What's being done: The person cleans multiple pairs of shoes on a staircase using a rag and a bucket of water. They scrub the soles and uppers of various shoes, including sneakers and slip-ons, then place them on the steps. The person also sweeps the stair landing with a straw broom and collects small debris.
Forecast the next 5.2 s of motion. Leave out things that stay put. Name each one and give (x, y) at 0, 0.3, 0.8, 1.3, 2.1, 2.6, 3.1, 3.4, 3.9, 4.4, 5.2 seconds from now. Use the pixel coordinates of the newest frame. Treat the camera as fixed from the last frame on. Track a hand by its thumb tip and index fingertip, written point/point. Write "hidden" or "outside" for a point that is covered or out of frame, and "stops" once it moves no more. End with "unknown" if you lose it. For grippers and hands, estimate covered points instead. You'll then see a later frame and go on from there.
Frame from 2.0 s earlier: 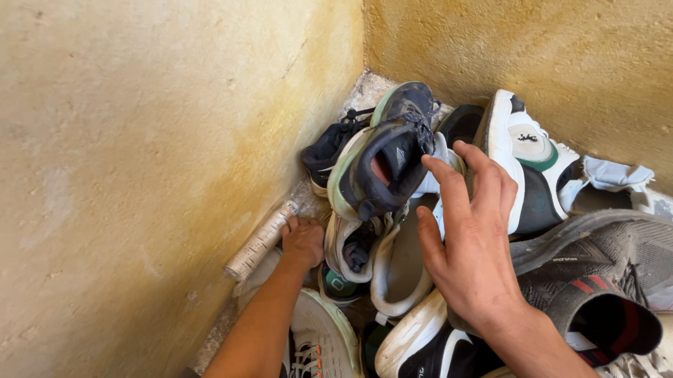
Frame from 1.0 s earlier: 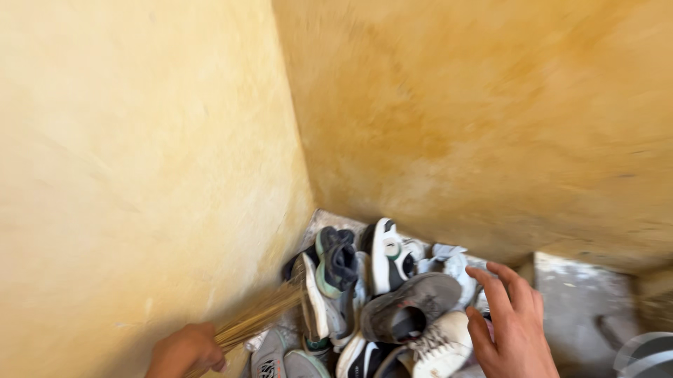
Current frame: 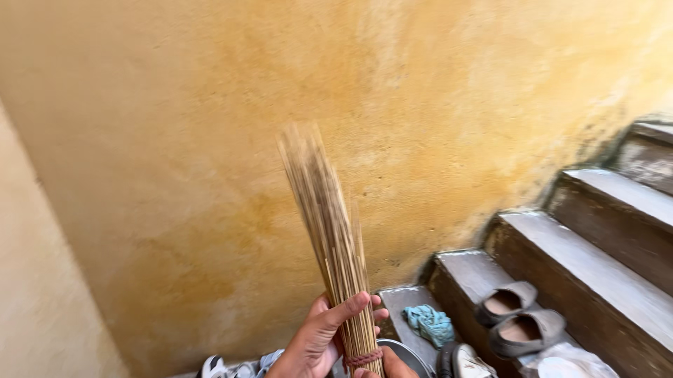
straw broom: (336, 257) (380, 237) (456, 206) outside hidden hidden hidden hidden hidden hidden hidden
left hand: (360, 293)/(361, 290) (398, 282)/(404, 299) (482, 296)/(483, 305) (409, 285)/(460, 283) outside unknown
right hand: (361, 367)/(358, 349) (384, 352)/(382, 326) (441, 345)/(437, 334) (518, 297)/(509, 293) unknown

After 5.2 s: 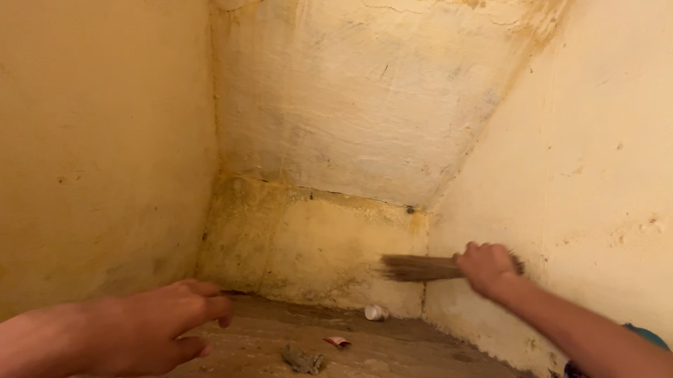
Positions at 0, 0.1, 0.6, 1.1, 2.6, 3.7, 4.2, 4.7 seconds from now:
straw broom: (444, 268) (431, 278) (428, 267) (330, 288) (289, 250) (299, 319) (303, 320) (351, 275)
small white paper cup: (375, 313) (381, 315) (357, 318) (202, 303) (167, 291) (259, 367) outside (214, 316)
left hand: (196, 350)/(218, 328) (188, 351)/(210, 329) (194, 341)/(210, 320) (161, 332)/(196, 274) (114, 268)/(129, 232) (183, 356)/(234, 301) outside (212, 316)/(244, 285)
right hand: (477, 276)/(469, 262) (461, 283)/(456, 273) (475, 279)/(456, 261) (373, 310)/(361, 277) (328, 260)/(314, 240) (351, 360)/(331, 307) (352, 362)/(331, 309) (396, 304)/(383, 254)

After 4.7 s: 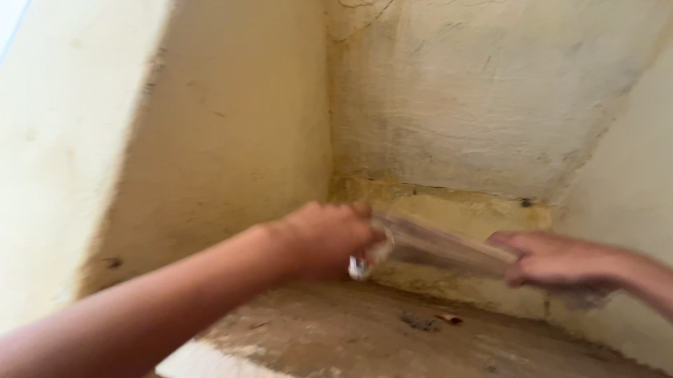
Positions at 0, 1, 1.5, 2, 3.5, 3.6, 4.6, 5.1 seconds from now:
straw broom: (463, 254) (176, 103) outside outside outside outside outside outside
small white paper cup: (368, 253) outside outside outside outside outside outside outside
left hand: (360, 262)/(378, 246) outside outside outside outside outside outside outside
right hand: (511, 281)/(495, 237) (52, 215)/(93, 208) outside outside outside outside outside outside

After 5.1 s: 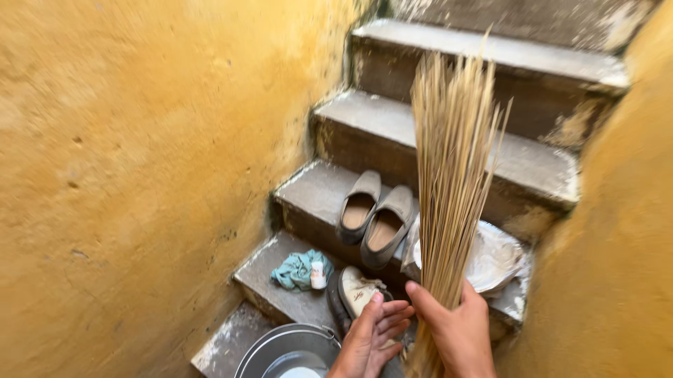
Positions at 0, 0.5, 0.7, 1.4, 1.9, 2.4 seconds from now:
straw broom: (448, 215) (550, 77) outside hidden hidden hidden
left hand: (372, 295)/(399, 302) (348, 242)/(391, 230) (388, 193)/(431, 184) unknown
right hand: (413, 287)/(425, 281) (414, 219)/(417, 208) (473, 98)/(486, 85) unknown

